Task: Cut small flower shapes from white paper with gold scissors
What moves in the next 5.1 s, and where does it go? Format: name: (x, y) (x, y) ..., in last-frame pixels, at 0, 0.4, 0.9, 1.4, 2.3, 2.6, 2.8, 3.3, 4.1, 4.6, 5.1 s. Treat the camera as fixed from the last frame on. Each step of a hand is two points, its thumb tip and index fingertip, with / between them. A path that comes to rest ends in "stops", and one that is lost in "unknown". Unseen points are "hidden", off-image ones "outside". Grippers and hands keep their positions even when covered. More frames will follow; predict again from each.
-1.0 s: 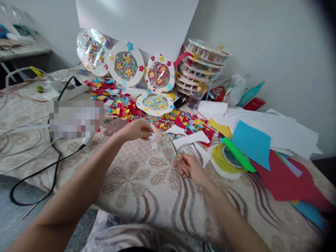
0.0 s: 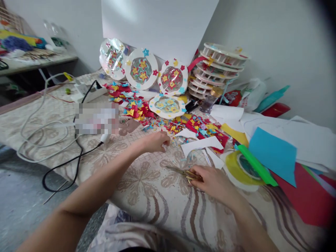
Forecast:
small white paper piece: hidden hidden (158, 139) (159, 137) (184, 149) (184, 150) (185, 150) (186, 147) (191, 149) (190, 149) (189, 146)
small white paper piece: (165, 147) (167, 145) (189, 157) (188, 146) (188, 150) (188, 152) (187, 152) (189, 148) (194, 151) (192, 152) (193, 149)
left hand: (163, 149)/(167, 148) (166, 148)/(171, 145) (191, 162)/(199, 157) (159, 141)/(162, 134) (185, 150)/(181, 149) (185, 149)/(183, 151) (185, 147)/(184, 151) (185, 150)/(183, 150) (188, 152)/(192, 150) (190, 151)/(186, 150) (186, 144)/(183, 143)
right hand: (192, 181)/(193, 179) (193, 174)/(192, 176) (192, 159)/(189, 158) (186, 151)/(187, 148) (189, 154)/(187, 148) (188, 155)/(185, 148) (188, 155)/(184, 148) (189, 154)/(189, 144) (193, 151)/(190, 148) (192, 152)/(190, 149) (194, 151)/(194, 146)

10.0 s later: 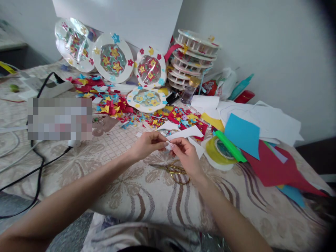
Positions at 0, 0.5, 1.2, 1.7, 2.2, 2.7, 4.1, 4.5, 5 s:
gold scissors: (170, 169) (170, 169) (170, 169) (170, 169) (170, 169) (170, 169) (170, 168) (172, 165) (180, 137)
small white paper piece: (169, 145) (169, 142) (169, 144) (168, 143) (168, 143) (167, 145) (156, 139) (153, 132) (166, 140)
small white paper piece: (169, 146) (170, 143) (169, 146) (169, 145) (169, 144) (167, 146) (156, 140) (154, 133) (167, 141)
left hand: (169, 145)/(168, 143) (171, 147)/(170, 141) (170, 144)/(169, 143) (170, 144)/(167, 142) (169, 143)/(167, 141) (169, 142)/(166, 144) (158, 138)/(156, 138) (154, 131)/(154, 129) (166, 140)/(167, 139)
right hand: (172, 144)/(170, 144) (173, 144)/(172, 143) (173, 143)/(171, 143) (170, 145)/(171, 144) (170, 145)/(171, 142) (170, 145)/(170, 145) (179, 167)/(177, 165) (186, 173)/(179, 167) (171, 141)/(172, 143)

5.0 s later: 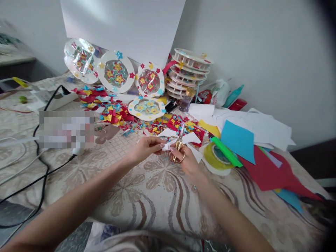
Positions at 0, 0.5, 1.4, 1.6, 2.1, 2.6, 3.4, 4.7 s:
gold scissors: (178, 143) (172, 150) (171, 156) (171, 156) (170, 156) (176, 152) (176, 152) (173, 155)
small white paper piece: (165, 146) (160, 139) (162, 141) (162, 141) (161, 141) (144, 140) (143, 142) hidden
small white paper piece: (166, 148) (159, 162) (159, 162) (159, 162) (159, 162) (159, 162) (160, 162) (163, 142)
left hand: (166, 147)/(166, 145) (160, 139)/(157, 140) (162, 141)/(160, 142) (162, 141)/(160, 142) (162, 141)/(160, 142) (145, 138)/(143, 138) (158, 165)/(162, 160) (165, 142)/(160, 144)
right hand: (171, 148)/(171, 149) (168, 154)/(168, 157) (168, 160)/(169, 168) (168, 159)/(171, 168) (166, 158)/(172, 168) (175, 153)/(175, 163) (175, 153)/(175, 163) (172, 160)/(168, 166)

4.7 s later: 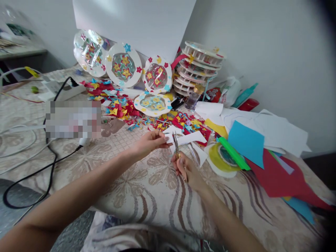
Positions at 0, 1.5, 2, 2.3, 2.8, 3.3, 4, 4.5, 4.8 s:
right hand: (177, 157)/(172, 163) (170, 159)/(174, 169) (169, 157)/(175, 168) (173, 156)/(175, 166) (180, 154)/(176, 164) (174, 156)/(171, 164) (172, 156)/(174, 167) (170, 156)/(173, 168) (168, 156)/(173, 167)

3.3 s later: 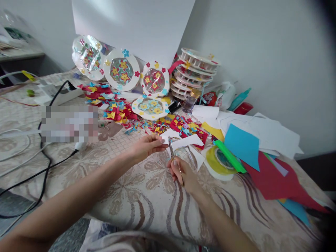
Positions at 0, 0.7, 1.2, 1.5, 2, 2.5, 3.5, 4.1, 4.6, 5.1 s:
gold scissors: (173, 157) (171, 157) (172, 158) (171, 158) (172, 159) (176, 153) (179, 152) stops
small white paper piece: hidden hidden hidden hidden hidden hidden (146, 142) (169, 151) (171, 151) (170, 153)
small white paper piece: (165, 140) (166, 140) (165, 140) (164, 140) (165, 142) (164, 141) (168, 155) stops
left hand: (165, 141)/(162, 142) (167, 141)/(163, 144) (167, 141)/(163, 144) (166, 142)/(163, 144) (166, 143)/(163, 144) (164, 142)/(161, 143) (144, 143)/(146, 141) (168, 156)/(169, 151) (171, 158)/(170, 151) (171, 152)/(168, 153)
right hand: (171, 160)/(168, 169) (169, 160)/(171, 171) (167, 160)/(171, 172) (166, 160)/(170, 171) (166, 159)/(171, 170) (174, 153)/(172, 164) (171, 156)/(174, 159) (173, 155)/(174, 158) stops

